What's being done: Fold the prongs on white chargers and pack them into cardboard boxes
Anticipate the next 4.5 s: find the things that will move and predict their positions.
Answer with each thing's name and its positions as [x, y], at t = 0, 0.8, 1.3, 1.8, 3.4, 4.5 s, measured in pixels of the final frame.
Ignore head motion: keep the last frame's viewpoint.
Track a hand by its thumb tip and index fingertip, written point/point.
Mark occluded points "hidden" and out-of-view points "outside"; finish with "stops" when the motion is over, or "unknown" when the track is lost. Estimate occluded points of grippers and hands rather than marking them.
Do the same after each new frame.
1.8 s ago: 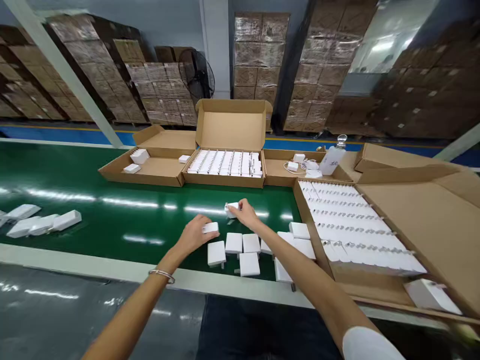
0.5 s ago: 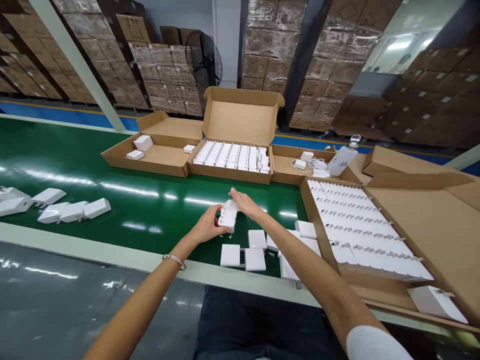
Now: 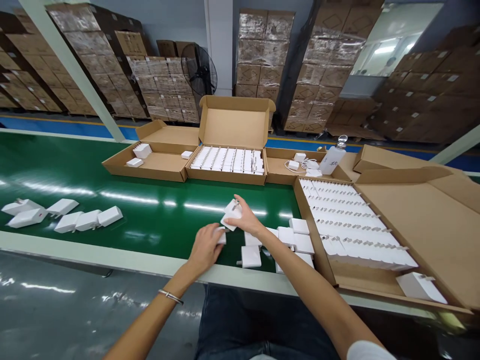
bunch of white chargers: [232, 214] [313, 287] [375, 268] [375, 269] hidden hidden
bunch of white chargers: hidden hidden hidden hidden [259, 232] [247, 228]
left hand: [221, 245]/[227, 233] [293, 256]/[292, 253] [287, 247]/[284, 241] [304, 276]/[312, 266] [326, 302]/[330, 299] [246, 242]/[244, 211]
right hand: [226, 221]/[232, 197] [360, 283]/[309, 250] [376, 266]/[399, 252] [373, 273]/[376, 232] [328, 261]/[318, 252] [266, 213]/[262, 194]

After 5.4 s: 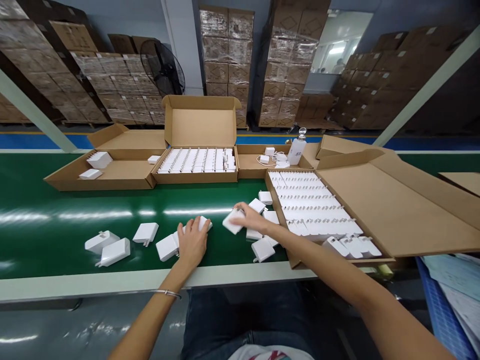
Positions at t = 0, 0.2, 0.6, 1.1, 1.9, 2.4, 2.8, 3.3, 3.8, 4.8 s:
bunch of white chargers: [234, 220] [262, 214] [304, 244] [316, 238] hidden hidden hidden hidden hidden hidden
white charger: hidden hidden hidden hidden hidden [219, 205] [229, 192] [226, 209] hidden hidden
white charger: hidden hidden hidden hidden [262, 204] [259, 204] [307, 220] [300, 246] hidden hidden
left hand: [204, 234]/[208, 221] [215, 218]/[214, 208] [274, 213]/[272, 216] [307, 236]/[303, 231] [254, 222]/[254, 212] [221, 206]/[217, 199] [228, 192]/[228, 188] [225, 196]/[224, 204] [245, 261]/[246, 231] [147, 212]/[146, 207]
right hand: [233, 221]/[231, 211] [278, 196]/[256, 203] [321, 225]/[289, 226] [306, 239]/[321, 224] [276, 214]/[272, 204] [259, 211]/[258, 198] [315, 221]/[301, 210] [301, 243]/[294, 243] [284, 260]/[250, 226] [198, 231]/[186, 208]

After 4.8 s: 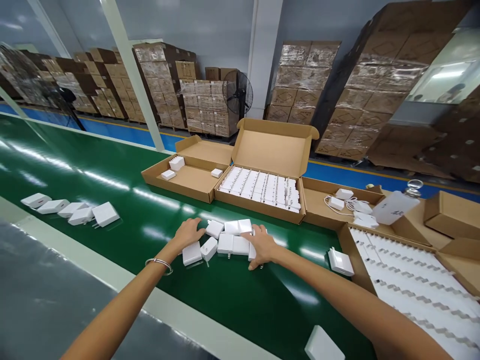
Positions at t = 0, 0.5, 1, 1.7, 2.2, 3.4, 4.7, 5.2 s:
bunch of white chargers: [324, 346] [338, 358] [239, 286] [192, 266] [201, 272] [214, 255] [197, 195] [197, 195]
white charger: [341, 262] [313, 271] [279, 283] hidden hidden hidden hidden hidden
left hand: [206, 228]/[205, 220] outside/[339, 320] [245, 292]/[244, 278] [177, 272]/[180, 260] [199, 281]/[209, 254] [197, 240]/[221, 237] [174, 177]/[168, 175] unknown
right hand: [250, 272]/[240, 235] [331, 271]/[319, 248] [282, 307]/[280, 269] [198, 264]/[198, 251] [223, 246]/[213, 228] [246, 244]/[240, 224] unknown

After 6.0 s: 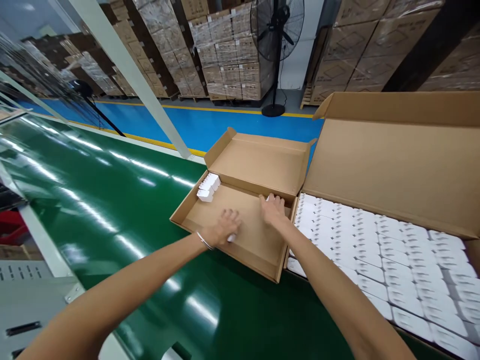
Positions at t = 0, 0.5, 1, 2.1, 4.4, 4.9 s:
white charger: [270, 201] [281, 272] outside outside hidden hidden
left hand: [227, 242]/[239, 224] [269, 287]/[290, 256] outside outside unknown
right hand: [268, 209]/[262, 199] [289, 257]/[274, 256] outside outside unknown

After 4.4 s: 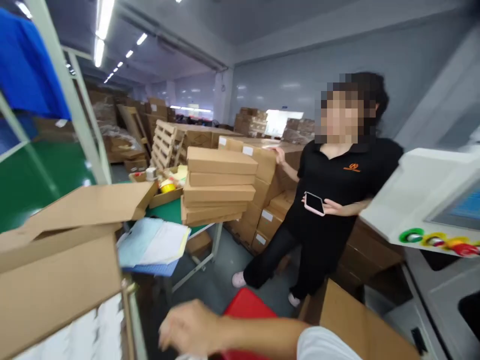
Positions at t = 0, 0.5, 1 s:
right hand: [161, 341]/[164, 346] outside outside

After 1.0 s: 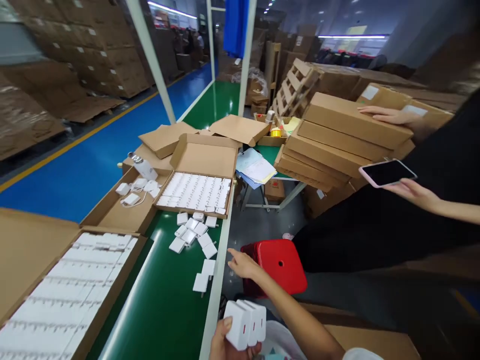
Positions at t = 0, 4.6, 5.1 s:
left hand: [232, 314]/[243, 309] [206, 348]/[204, 334] unknown
right hand: [229, 263]/[224, 250] [247, 293]/[240, 291] [246, 291]/[240, 289]

